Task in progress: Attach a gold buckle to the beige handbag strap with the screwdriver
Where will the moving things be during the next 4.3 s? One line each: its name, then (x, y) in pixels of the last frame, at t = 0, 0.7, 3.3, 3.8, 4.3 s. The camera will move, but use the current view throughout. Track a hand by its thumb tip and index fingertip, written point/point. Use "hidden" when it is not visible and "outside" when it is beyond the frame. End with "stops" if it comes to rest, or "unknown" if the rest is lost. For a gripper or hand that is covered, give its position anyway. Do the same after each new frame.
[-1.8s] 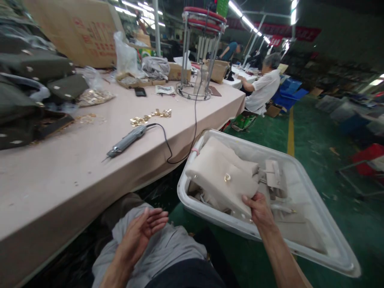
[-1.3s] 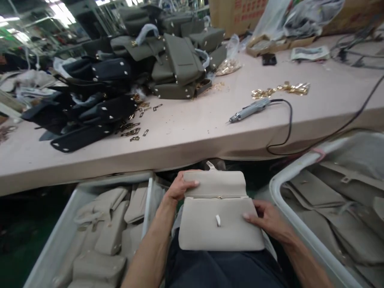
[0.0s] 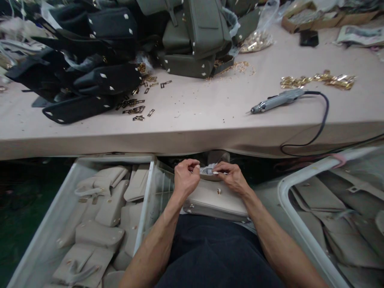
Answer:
beige handbag: (215, 200) (224, 203) hidden hidden (226, 195)
left hand: (202, 169)/(201, 164) (216, 181)/(211, 178) unknown
right hand: (215, 172)/(213, 173) (217, 179)/(213, 176) (311, 79)/(314, 76) unknown

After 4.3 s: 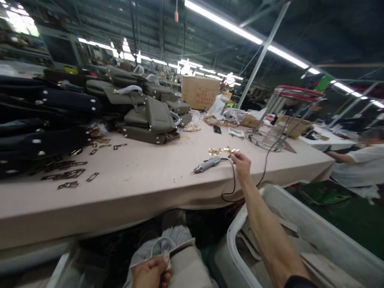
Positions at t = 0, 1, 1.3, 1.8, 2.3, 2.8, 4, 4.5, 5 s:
beige handbag: (183, 270) outside outside outside outside outside outside outside outside
gold buckle: (232, 155) (169, 268) (170, 270) (171, 273) (167, 270) (169, 263) (170, 252) (172, 252) (173, 253)
left hand: (177, 250)/(171, 262) (175, 274)/(177, 274) (176, 272)/(178, 272) (178, 270)/(176, 276) (172, 274)/(163, 264) (168, 266)/(169, 259) (172, 255)/(176, 246) (176, 255)/(175, 249) (180, 256)/(177, 252)
right hand: (232, 155)/(233, 155) (168, 266)/(169, 261) (167, 268)/(169, 262) (171, 267)/(170, 269) (172, 275)/(167, 275) (174, 261)/(171, 268) (171, 248)/(173, 253) (173, 248)/(175, 251) (175, 246)/(177, 250)

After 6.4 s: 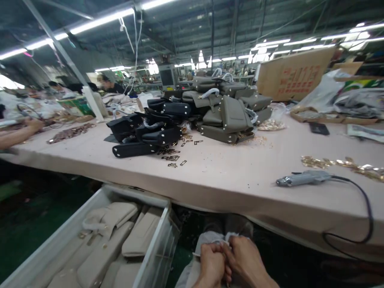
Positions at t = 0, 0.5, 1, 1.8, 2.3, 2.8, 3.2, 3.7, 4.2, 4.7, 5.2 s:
beige handbag: (201, 276) (218, 272) (217, 275) outside outside outside outside outside outside stops
gold buckle: hidden (222, 254) (219, 253) (220, 256) (223, 255) (222, 258) (222, 257) (224, 256) (224, 255) (227, 257) (227, 259)
metal buckle backing plate: (183, 162) (183, 162) (184, 163) (223, 243) (223, 252) (223, 257) (223, 257) (224, 255) (226, 256) (227, 256) hidden
right hand: (225, 237)/(229, 250) (184, 169)/(182, 162) (184, 164)/(181, 160) (221, 236)/(220, 230) (222, 245)/(223, 243) (222, 248)/(222, 246) (225, 251)/(223, 246) (224, 251)/(223, 248) (224, 248)/(222, 249) (227, 257)/(224, 253) (228, 261)/(224, 256)

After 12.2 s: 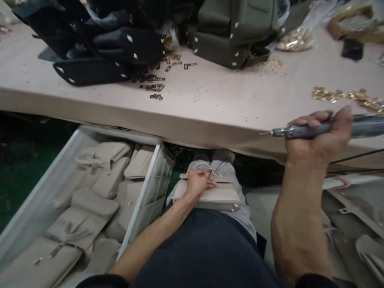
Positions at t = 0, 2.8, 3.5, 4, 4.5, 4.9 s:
beige handbag: (211, 193) (209, 188) (208, 184) stops
grey electric screwdriver: (327, 128) (273, 76) (259, 78) stops
right hand: (345, 109)/(336, 115) (276, 51)/(281, 62) (268, 56)/(266, 68) (266, 58)/(264, 67) (264, 57)/(264, 67) (268, 52)/(264, 67)

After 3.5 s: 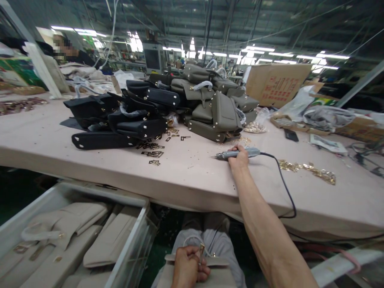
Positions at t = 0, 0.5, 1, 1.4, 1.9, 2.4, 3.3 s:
beige handbag: (204, 276) (203, 277) (203, 278) (204, 279) (202, 279) outside outside
grey electric screwdriver: (238, 154) (238, 153) (238, 153) (237, 153) (237, 153) (256, 166) (235, 248)
left hand: (204, 248)/(203, 253) (202, 249)/(203, 253) (204, 248)/(203, 255) (205, 246)/(203, 254) (202, 248)/(203, 253) (205, 253)/(205, 254) (206, 263)/(207, 257)
right hand: (240, 141)/(241, 148) (239, 142)/(240, 148) (238, 142)/(239, 147) (240, 140)/(239, 148) (238, 142)/(239, 147) (254, 154)/(258, 157) (223, 231)/(228, 235)

